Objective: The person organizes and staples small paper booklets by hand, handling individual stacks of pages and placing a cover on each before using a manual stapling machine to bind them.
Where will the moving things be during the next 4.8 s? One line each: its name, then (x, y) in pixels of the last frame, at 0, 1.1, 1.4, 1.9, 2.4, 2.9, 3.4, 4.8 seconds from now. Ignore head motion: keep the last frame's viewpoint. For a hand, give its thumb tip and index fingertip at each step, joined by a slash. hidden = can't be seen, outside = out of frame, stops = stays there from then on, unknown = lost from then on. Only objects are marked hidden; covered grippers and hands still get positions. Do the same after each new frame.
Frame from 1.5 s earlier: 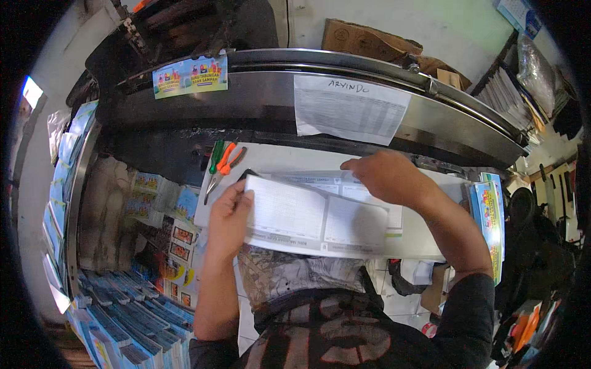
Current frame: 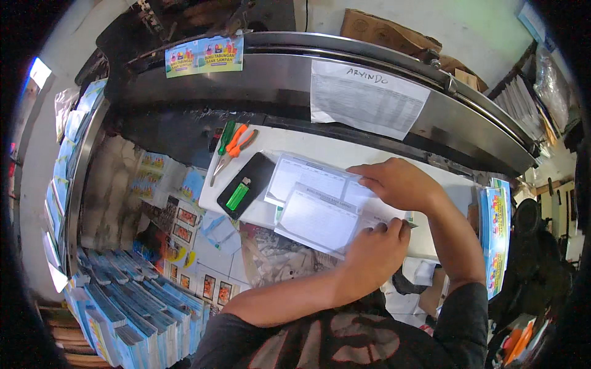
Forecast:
colorful booklet with blue cover: (319, 183) (335, 189) (338, 190) (339, 193) (337, 194) (352, 55) (346, 64) (346, 64)
stack of white inner pages: (337, 224) (325, 215) (325, 209) hidden hidden hidden hidden hidden
left hand: (394, 246)/(399, 226) (339, 259)/(349, 242) (331, 245)/(338, 231) (313, 241)/(313, 235) (301, 237)/(300, 231) (260, 202)/(257, 196) (276, 40)/(263, 45) (208, 158)/(205, 154)
right hand: (366, 182)/(355, 173) (361, 204)/(350, 188) (359, 205)/(350, 191) (345, 236)/(346, 198) (348, 235)/(346, 197) (423, 59)/(408, 40) (367, 139)/(360, 119) (361, 246)/(359, 209)

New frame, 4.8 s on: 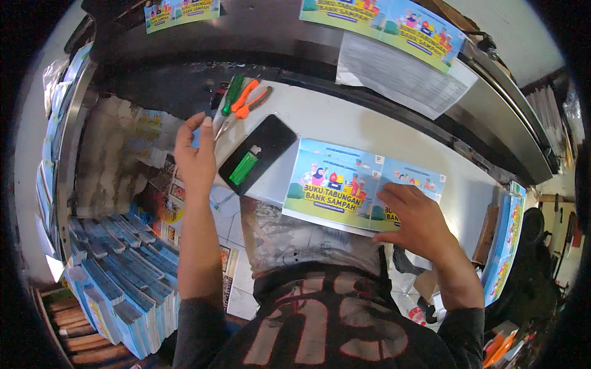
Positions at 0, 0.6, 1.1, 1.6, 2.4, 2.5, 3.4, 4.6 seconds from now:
colorful booklet with blue cover: (365, 189) (344, 197) outside outside outside outside outside outside
colorful booklet with blue cover: hidden hidden (353, 184) (349, 181) (358, 180) (357, 183) (436, 205) (436, 205)
left hand: (204, 123)/(201, 117) (219, 117)/(211, 113) (220, 119)/(218, 117) (219, 117)/(218, 118) (208, 100)/(211, 105) (216, 63)/(218, 65) (291, 3)/(289, 7) (281, 12)/(266, 4)
right hand: (381, 238)/(383, 195) (420, 194)/(410, 185) (435, 27)/(416, 10) (378, 222)/(378, 177) (401, 209)/(388, 189) (396, 219)/(384, 202) (395, 149)/(399, 105) (515, 51)/(498, 24)

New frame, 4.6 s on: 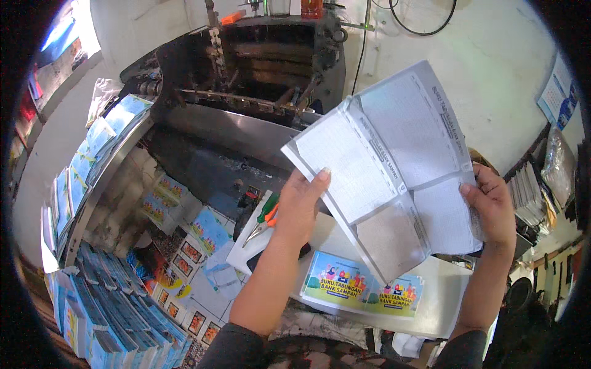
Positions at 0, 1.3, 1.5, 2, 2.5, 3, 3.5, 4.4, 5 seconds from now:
colorful booklet with blue cover: (388, 175) (373, 275) (361, 274) (366, 286) (363, 287) (367, 291) (350, 289) (345, 269) (339, 197)
loose white printed pages: hidden hidden hidden hidden hidden hidden (370, 305) (438, 311) (394, 365)
left hand: (327, 175)/(315, 156) (289, 258)/(295, 243) (319, 293)/(315, 272) (332, 293)/(334, 288) (328, 290)/(335, 284) (339, 291)/(343, 281) (342, 297)/(336, 283) (312, 274)/(307, 265) (308, 189)/(305, 178)
right hand: (464, 188)/(457, 170) (431, 274)/(428, 262) (416, 289)/(425, 275) (404, 304)/(417, 290) (338, 328)/(353, 301) (349, 320)/(354, 307) (368, 300)/(370, 300) (444, 341)/(448, 335) outside

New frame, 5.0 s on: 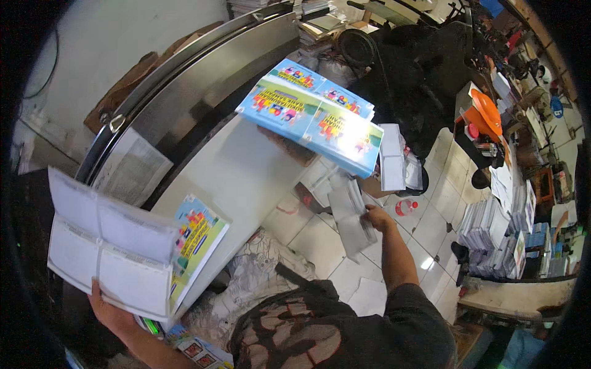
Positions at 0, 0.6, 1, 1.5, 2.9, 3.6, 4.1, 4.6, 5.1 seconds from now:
colorful booklet with blue cover: (111, 249) (59, 296) (87, 291) (171, 266) (196, 287) (91, 189) (105, 178) stops
colorful booklet with blue cover: (192, 244) (192, 244) (192, 244) (192, 244) (192, 244) (192, 244) (192, 244) (188, 261) (192, 261)
loose white printed pages: (351, 217) (384, 150) hidden hidden hidden hidden hidden hidden hidden
folded paper sheet: hidden hidden (410, 139) (325, 89) hidden hidden hidden hidden hidden
left hand: (94, 282)/(94, 273) (60, 320)/(62, 313) (79, 322)/(82, 315) (175, 299)/(166, 292) (231, 300)/(234, 293) (84, 257)/(81, 254) (76, 203)/(70, 208) (90, 284)/(87, 281) (131, 317)/(136, 316)
right hand: (364, 216)/(361, 212) (382, 174)/(399, 164) (411, 164)/(414, 162) (370, 173)/(375, 155) (218, 283)/(199, 269) (126, 206)/(118, 204) (194, 207)/(177, 188) (224, 276)/(195, 260) (228, 270)/(201, 250)

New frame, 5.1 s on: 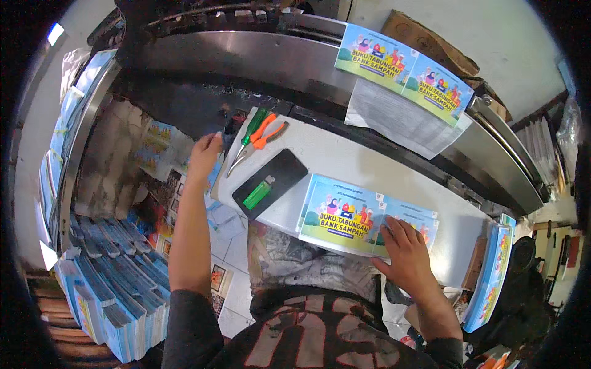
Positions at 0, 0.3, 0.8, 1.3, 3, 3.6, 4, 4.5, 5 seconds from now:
colorful booklet with blue cover: (404, 74) (404, 74) (404, 74) (404, 74) (237, 34) (120, 148) (319, 255) (351, 322) (362, 319)
colorful booklet with blue cover: (369, 221) (369, 218) (364, 217) (362, 215) (394, 68) stops
left hand: (219, 135)/(220, 138) (235, 132)/(232, 140) (233, 132)/(236, 147) (237, 133)/(242, 148) (212, 35)/(222, 40) (157, 175)/(157, 160) (294, 276)/(292, 235) (312, 307)/(310, 298) (322, 317)/(319, 308)
right hand: (376, 262)/(386, 228) (384, 260)/(390, 228) (391, 261)/(392, 226) (395, 260)/(396, 229) (420, 164)/(417, 149) (397, 179)/(399, 141) (359, 249)/(352, 219) (364, 296)/(356, 284) (367, 280)/(372, 273)

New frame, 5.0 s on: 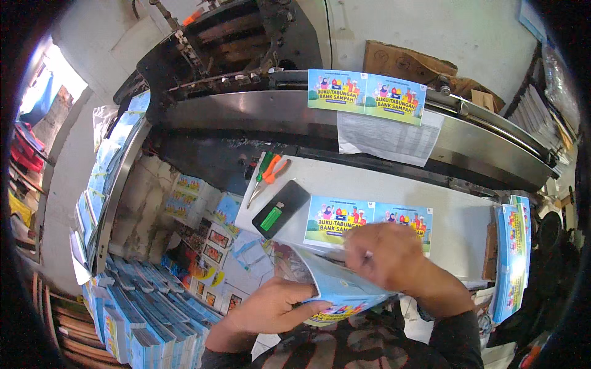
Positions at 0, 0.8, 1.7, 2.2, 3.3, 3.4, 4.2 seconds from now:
colorful booklet with blue cover: (342, 288) (307, 218) (342, 195) (340, 23) (285, 92) stops
colorful booklet with blue cover: (368, 224) (368, 224) (368, 224) (368, 224) (344, 215) (342, 211) (349, 90)
left hand: (316, 297)/(316, 293) (230, 172)/(235, 178) (267, 172)/(263, 184) stops
right hand: (347, 258)/(349, 250) (391, 206)/(379, 195) (426, 161)/(421, 150) (413, 49)/(396, 33) (396, 250)/(385, 228) (398, 244)/(389, 226) (394, 119)/(377, 110)

